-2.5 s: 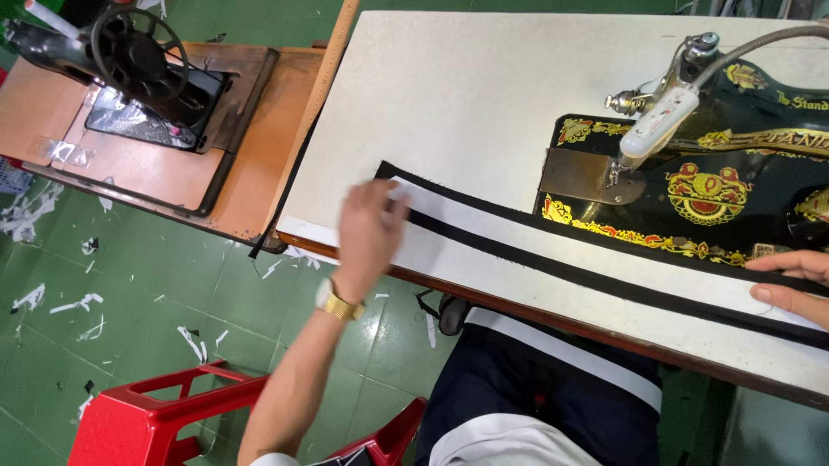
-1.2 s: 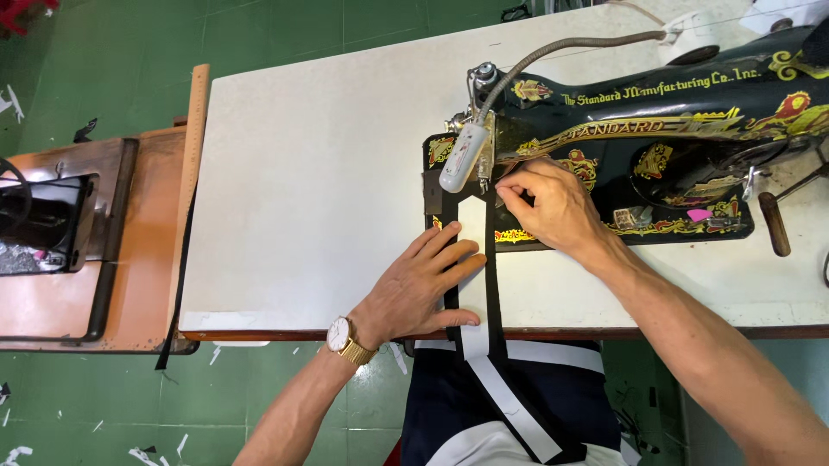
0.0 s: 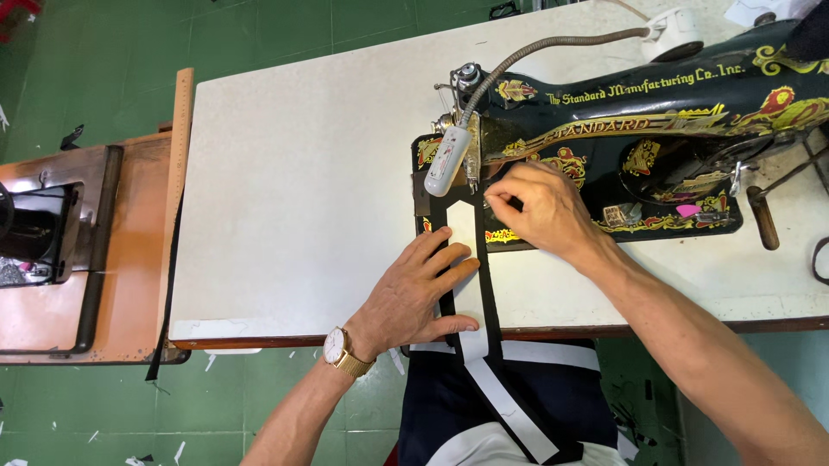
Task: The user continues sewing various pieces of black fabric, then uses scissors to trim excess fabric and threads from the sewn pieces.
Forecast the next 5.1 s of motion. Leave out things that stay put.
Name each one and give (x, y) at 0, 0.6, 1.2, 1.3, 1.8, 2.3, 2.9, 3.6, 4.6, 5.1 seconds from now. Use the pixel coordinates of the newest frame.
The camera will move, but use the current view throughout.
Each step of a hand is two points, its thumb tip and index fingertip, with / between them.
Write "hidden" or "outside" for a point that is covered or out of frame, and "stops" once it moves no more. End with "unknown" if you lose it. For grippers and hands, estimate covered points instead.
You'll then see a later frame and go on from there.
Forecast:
black fabric strip with white interfacing: (474, 343) (469, 340) (471, 333) (472, 333) (474, 326) (475, 324) (476, 318) (478, 333) (494, 360) (492, 349)
left hand: (484, 330)/(478, 266) (476, 306)/(474, 270) (475, 292)/(472, 268) (476, 290)/(474, 268) (476, 280)/(478, 260) (476, 275)/(479, 256) (474, 268)/(479, 247) (470, 262)/(477, 245) (471, 324)/(495, 293) (456, 328)/(497, 297)
right hand: (493, 197)/(490, 200) (494, 67)/(478, 62) (533, 183)/(546, 195) (530, 179)/(546, 197) (531, 181)/(546, 198) (523, 179)/(545, 164) (529, 180)/(536, 174) (506, 386)/(499, 370) (509, 330)/(518, 321) (519, 324)/(517, 322)

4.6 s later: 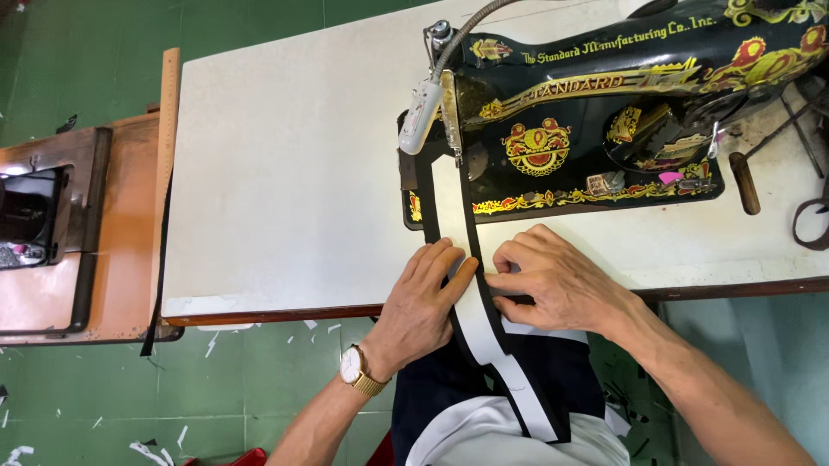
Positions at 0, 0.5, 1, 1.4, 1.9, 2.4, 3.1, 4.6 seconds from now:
black fabric strip with white interfacing: (477, 326) (474, 316) (473, 311) (472, 308) (470, 299) (472, 295) (471, 293) (468, 288)
left hand: (455, 293)/(478, 261) (440, 297)/(479, 264) (440, 295)/(477, 263) (438, 290)/(475, 262) (436, 279)/(473, 256) (434, 277)/(473, 248) (431, 267)/(469, 237) (423, 251)/(466, 212)
right hand: (492, 298)/(501, 288) (501, 291)/(499, 288) (505, 251)/(508, 264) (505, 82)/(487, 77) (475, 116)/(492, 63) (473, 110)/(501, 54) (473, 111)/(501, 52) (480, 103)/(505, 46)

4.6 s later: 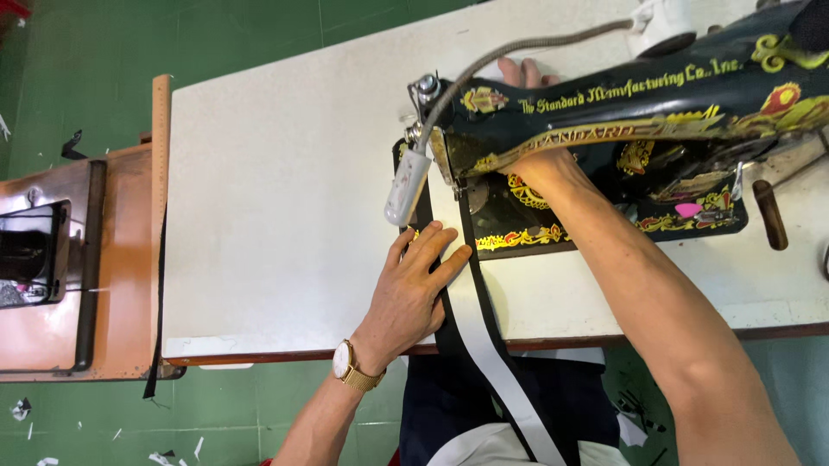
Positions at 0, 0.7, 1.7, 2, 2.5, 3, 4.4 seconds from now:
black fabric strip with white interfacing: (473, 329) (471, 320) (468, 308) (467, 302) (470, 310) (465, 323) (461, 299)
left hand: (424, 287)/(468, 248) (426, 270)/(464, 234) (421, 260)/(462, 217) (420, 262)/(462, 213) (443, 295)/(471, 254) (444, 314)/(477, 286) (426, 316)/(466, 285)
right hand: (480, 124)/(506, 63) (475, 101)/(490, 83) (472, 74)/(484, 78) (472, 77)/(483, 89) (500, 202)/(523, 212) (493, 327)/(511, 314) (470, 146)/(491, 79)

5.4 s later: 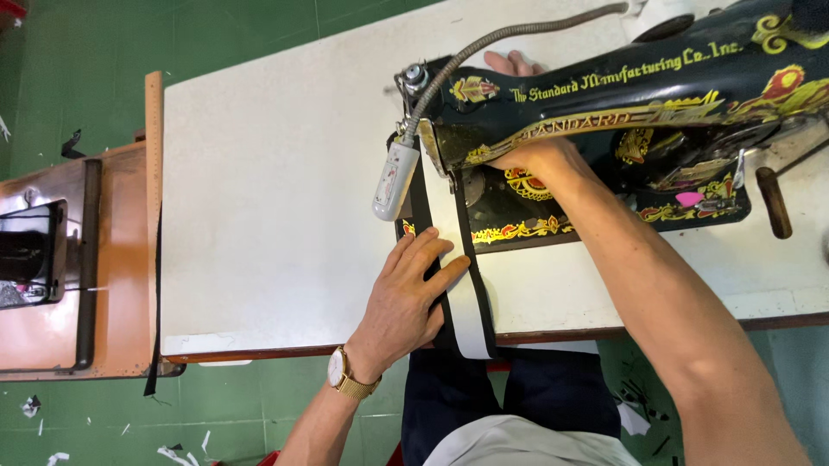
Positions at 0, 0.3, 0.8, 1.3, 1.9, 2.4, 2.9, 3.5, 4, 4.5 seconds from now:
black fabric strip with white interfacing: (460, 282) (456, 277) (458, 273) (455, 267) (453, 259) (454, 251) (449, 242) (448, 233) (447, 238) (446, 239)
left hand: (424, 293)/(465, 262) (420, 289)/(463, 258) (424, 277)/(464, 248) (434, 268)/(463, 239) (415, 261)/(459, 227) (416, 254)/(458, 217) (413, 246)/(455, 209) (410, 240)/(453, 202) (428, 249)/(454, 213) (447, 297)/(459, 267)
right hand: (474, 123)/(495, 59) (477, 115)/(492, 58) (471, 124)/(490, 59) (478, 138)/(483, 59) (468, 95)/(483, 69) (467, 93)/(473, 78) (470, 79)/(480, 57) (467, 73)/(478, 64) (487, 113)/(512, 131) (484, 327)/(485, 303)

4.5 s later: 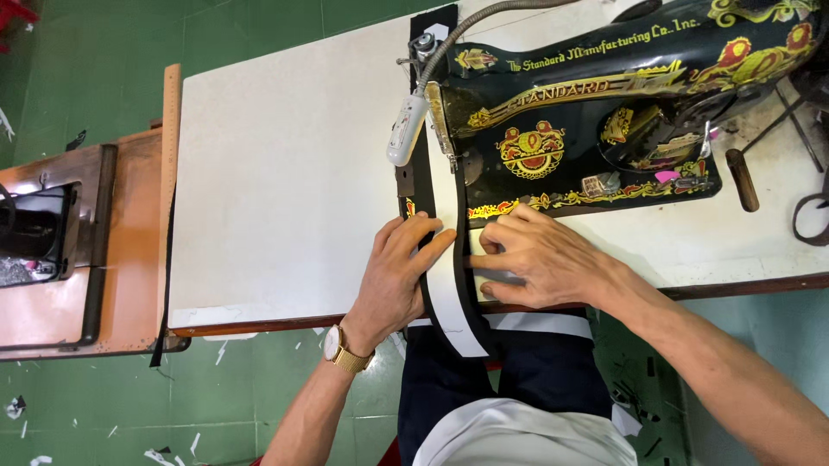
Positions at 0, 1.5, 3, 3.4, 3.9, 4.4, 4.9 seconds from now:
black fabric strip with white interfacing: (446, 210) (444, 200) (441, 181) (440, 176) (439, 169) (438, 163) (437, 157)
left hand: (445, 262)/(457, 234) (425, 273)/(460, 244) (418, 246)/(455, 222) (424, 241)/(456, 217) (419, 234)/(453, 208) (418, 227)/(452, 201) (418, 223)/(451, 191)
right hand: (478, 289)/(480, 270) (475, 133)/(489, 74) (468, 82)/(485, 73) (467, 93)/(479, 72) (470, 71)/(483, 72) (461, 76)/(469, 65) (451, 79)/(460, 74)

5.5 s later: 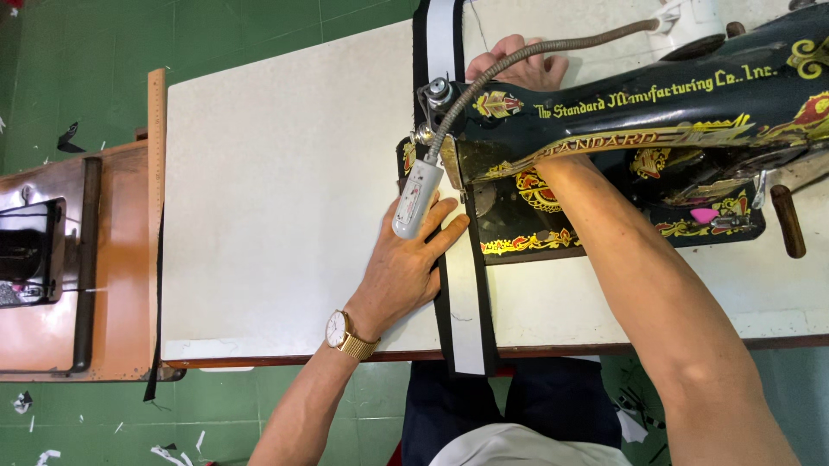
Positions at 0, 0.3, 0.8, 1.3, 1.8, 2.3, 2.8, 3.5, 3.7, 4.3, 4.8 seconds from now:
left hand: (424, 255)/(464, 219) (425, 257)/(465, 219) (455, 301)/(476, 272) (457, 309)/(486, 287) (460, 326)/(489, 297) (433, 325)/(480, 294) (439, 319)/(478, 289) (461, 307)/(480, 280) (452, 303)/(479, 277) (450, 292)/(476, 267) (429, 282)/(473, 252)
right hand: (471, 92)/(478, 92) (467, 95)/(477, 85) (496, 310)/(514, 305) (504, 338)/(512, 325) (534, 243)/(546, 257) (483, 140)/(499, 72) (484, 145)/(495, 84) (483, 120)/(503, 69) (494, 123)/(513, 81) (486, 100)/(502, 78) (490, 99)/(501, 88)

